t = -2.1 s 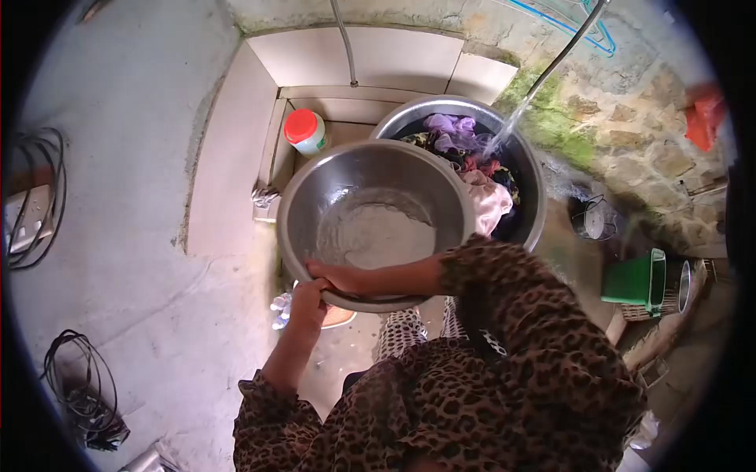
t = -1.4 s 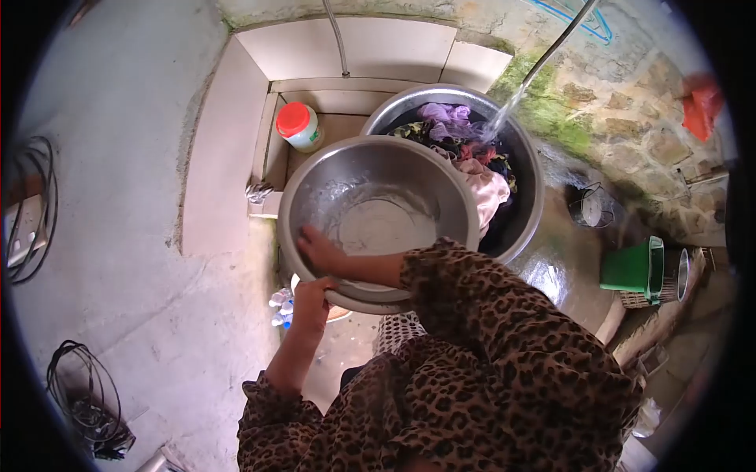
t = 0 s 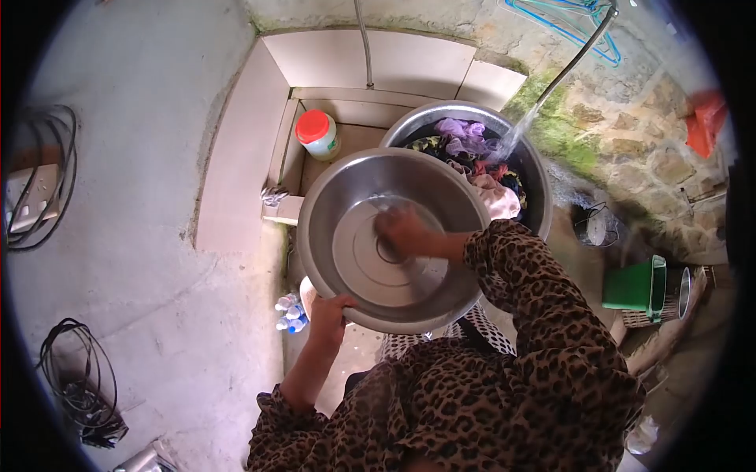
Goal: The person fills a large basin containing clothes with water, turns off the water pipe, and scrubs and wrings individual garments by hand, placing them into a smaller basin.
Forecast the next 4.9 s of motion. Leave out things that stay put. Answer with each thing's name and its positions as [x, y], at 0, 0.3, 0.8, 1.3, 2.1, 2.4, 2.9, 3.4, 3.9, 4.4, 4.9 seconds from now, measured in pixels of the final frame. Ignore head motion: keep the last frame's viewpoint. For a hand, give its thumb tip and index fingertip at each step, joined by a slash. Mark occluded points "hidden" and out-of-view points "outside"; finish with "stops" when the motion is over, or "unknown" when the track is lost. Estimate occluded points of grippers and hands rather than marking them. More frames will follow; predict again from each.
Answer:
small steel basin: [393, 240] [410, 241] [374, 228] [380, 205] [311, 147] [287, 150] [278, 156] [274, 196] [276, 225] [278, 246] [315, 296]
left hand: [353, 299]/[345, 290] [366, 296]/[360, 283] [332, 283]/[328, 277] [326, 262]/[326, 263] [331, 197]/[341, 200] [336, 191]/[351, 195] [350, 202]/[363, 203] [348, 232]/[357, 232] [339, 259]/[344, 258] [324, 297]/[331, 292] [330, 340]/[328, 340]
right hand: [392, 237]/[382, 219] [352, 207]/[355, 206] [438, 273]/[432, 259] [442, 159]/[436, 144] [223, 106]/[232, 117] [199, 169]/[207, 177] [201, 215]/[200, 214] [205, 261]/[205, 259] [222, 298]/[221, 297] [246, 283]/[241, 281] [356, 279]/[355, 272]

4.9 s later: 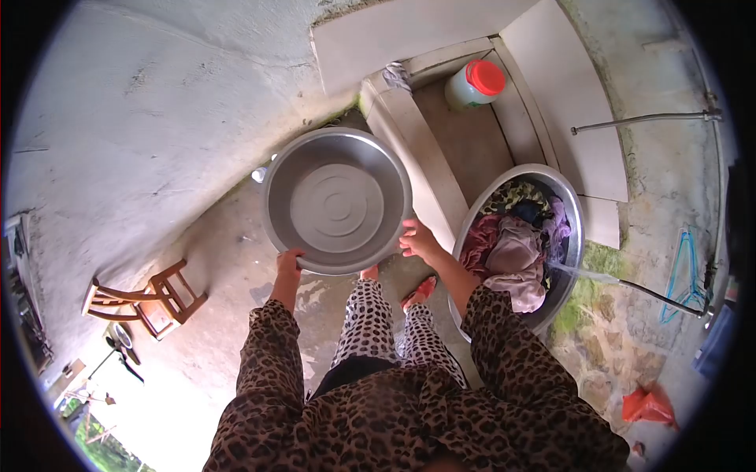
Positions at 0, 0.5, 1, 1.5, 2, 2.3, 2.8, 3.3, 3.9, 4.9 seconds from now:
pale pink garment: [516, 262] [516, 262] [516, 262] [516, 262] [538, 292] [510, 276] [545, 286] [540, 281] [525, 280] [508, 278]
rose red garment: [480, 244] [480, 244] [480, 244] [480, 244] [480, 244] [479, 256] [475, 262] [477, 248] [497, 214] [479, 208]
dark navy garment: [528, 211] [528, 211] [528, 211] [528, 211] [528, 211] [528, 211] [528, 211] [528, 211] [528, 211] [521, 229]
left hand: [301, 249]/[297, 247] [296, 250]/[293, 250] [285, 253]/[285, 254] [293, 248]/[286, 245] [449, 246]/[462, 222] [488, 300]/[500, 280] [497, 302]/[498, 274] [510, 292]/[514, 262] [501, 277]/[502, 257] [484, 293]/[485, 271]
right hand: [400, 236]/[402, 227] [408, 280]/[405, 280] [432, 295]/[430, 295] [465, 333]/[467, 329] [508, 307]/[539, 287] [493, 291]/[494, 287] [559, 293]/[566, 284] [506, 297]/[507, 290] [478, 309]/[479, 305] [521, 237]/[510, 238]

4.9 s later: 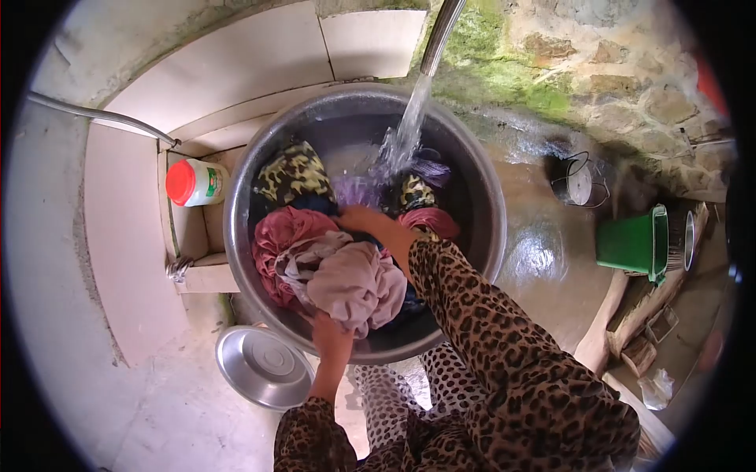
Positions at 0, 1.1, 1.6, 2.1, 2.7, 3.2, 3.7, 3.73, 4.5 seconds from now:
pale pink garment: [352, 283] [368, 275] [366, 275] [357, 272] stops
dark navy garment: [321, 209] [362, 219] stops
left hand: [353, 324]/[329, 309] [355, 268]/[333, 239] [355, 261]/[331, 236] [317, 324]/[288, 294] [261, 378]/[257, 372] [255, 378]/[250, 369] outside outside outside
right hand: [326, 220]/[338, 219] [406, 214]/[403, 197] [419, 238]/[420, 230] [524, 333]/[540, 321] [520, 411]/[526, 406] [524, 411]/[531, 401] [481, 445]/[477, 441] [481, 446]/[477, 442] [478, 471]/[471, 471]

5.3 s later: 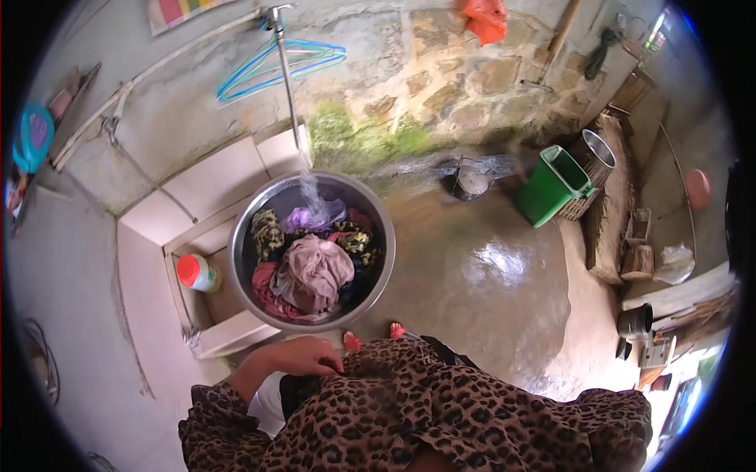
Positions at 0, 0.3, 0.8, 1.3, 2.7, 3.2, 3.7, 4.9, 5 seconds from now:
purple striped garment: [327, 215] [327, 215] [327, 215] [327, 215] [327, 215] [327, 215] [327, 215] [354, 228] [356, 226]
pale pink garment: [313, 274] [313, 274] [313, 274] [313, 274] [313, 274] [313, 274] [313, 266] [333, 287] [330, 287]
rose red garment: [267, 289] [267, 289] [267, 289] [267, 289] [267, 289] [267, 289] [267, 289] [272, 304] [271, 303]
camouflage garment: [267, 234] [267, 234] [267, 234] [267, 234] [267, 234] [267, 234] [267, 234] [273, 261] [274, 260]
shiny lilac garment: [300, 218] [300, 218] [300, 218] [300, 218] [300, 218] [300, 218] [300, 218] [343, 240] [343, 238]
left hand: [334, 376]/[341, 371] [302, 400]/[311, 393] [312, 446]/[318, 442] [309, 446]/[316, 443] [346, 315]/[341, 311] [356, 276]/[350, 273] [291, 266]/[280, 257] [280, 268]/[280, 286] [280, 269]/[280, 286]
right hand: [474, 373]/[474, 383] [477, 369]/[481, 380] [418, 340]/[435, 346] [384, 327]/[401, 332] [266, 9]/[272, 0] [285, 41]/[289, 42] [321, 225]/[311, 220] [352, 246]/[350, 242] [353, 248]/[352, 245]

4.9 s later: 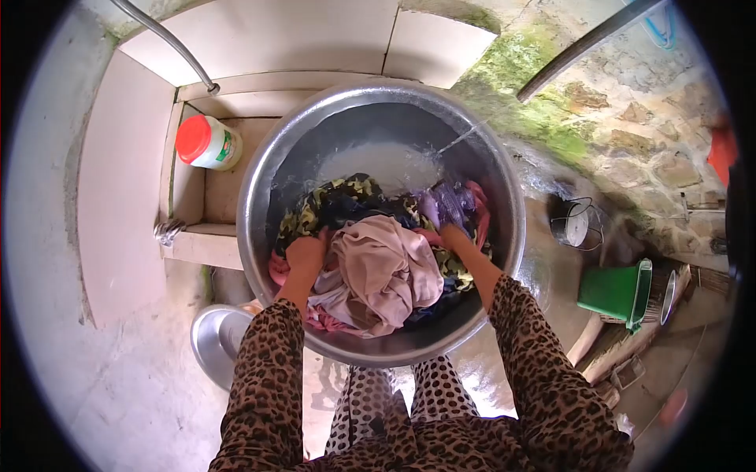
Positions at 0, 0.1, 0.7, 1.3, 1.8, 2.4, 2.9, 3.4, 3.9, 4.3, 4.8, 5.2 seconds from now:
purple striped garment: [449, 203] [455, 205] [454, 173] [450, 178] [402, 154] [393, 172] [360, 176] [386, 153] [358, 174] [399, 159] [363, 172] [394, 163]
pale pink garment: [380, 274] [378, 274] [389, 274] [400, 266] stops
shiny lilac garment: [428, 210] [430, 210] [442, 194] stops
left hand: [326, 230]/[312, 250] [325, 230]/[312, 250] [386, 218]/[375, 186] [385, 227]/[370, 199] [349, 153]/[351, 155] [359, 173]/[356, 173] [345, 171]/[366, 174] [347, 158]/[347, 174] [348, 155]/[369, 159] [351, 170]/[351, 171] [339, 166]/[348, 161] [360, 158]/[352, 155]
right hand: [433, 227]/[433, 218] [434, 233]/[434, 225] [436, 244]/[428, 233] [461, 188]/[458, 182] [439, 141]/[449, 130] [419, 143]/[424, 151] [342, 212]/[348, 205] [422, 133]/[438, 130] [359, 185]/[365, 175] [424, 138]/[432, 126] [349, 212]/[353, 207] [419, 128]/[430, 121]

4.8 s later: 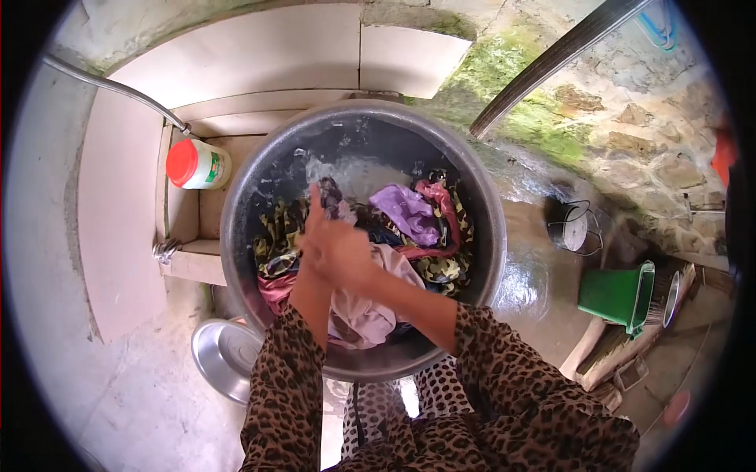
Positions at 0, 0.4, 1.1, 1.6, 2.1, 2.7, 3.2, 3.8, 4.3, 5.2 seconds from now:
purple striped garment: [330, 203] [366, 187] [322, 204] [349, 181] [333, 172] [363, 167] [376, 172] [385, 194] [362, 313] [335, 338]
left hand: [311, 194]/[316, 192] [327, 188]/[323, 182] [307, 195]/[332, 189] [301, 196]/[297, 193] [335, 190]/[296, 144] [338, 233]/[331, 215] [342, 242]/[340, 232] [344, 246]/[349, 243] [359, 240]/[376, 248] [302, 317]/[340, 313]
right hand: [308, 251]/[313, 245] [390, 150]/[404, 140] [307, 199]/[320, 198] [394, 183]/[400, 171] [327, 172]/[331, 156] [382, 198]/[382, 186] [399, 179]/[398, 150] [405, 201]/[399, 192] [382, 382]/[344, 373] [332, 310]/[337, 286]

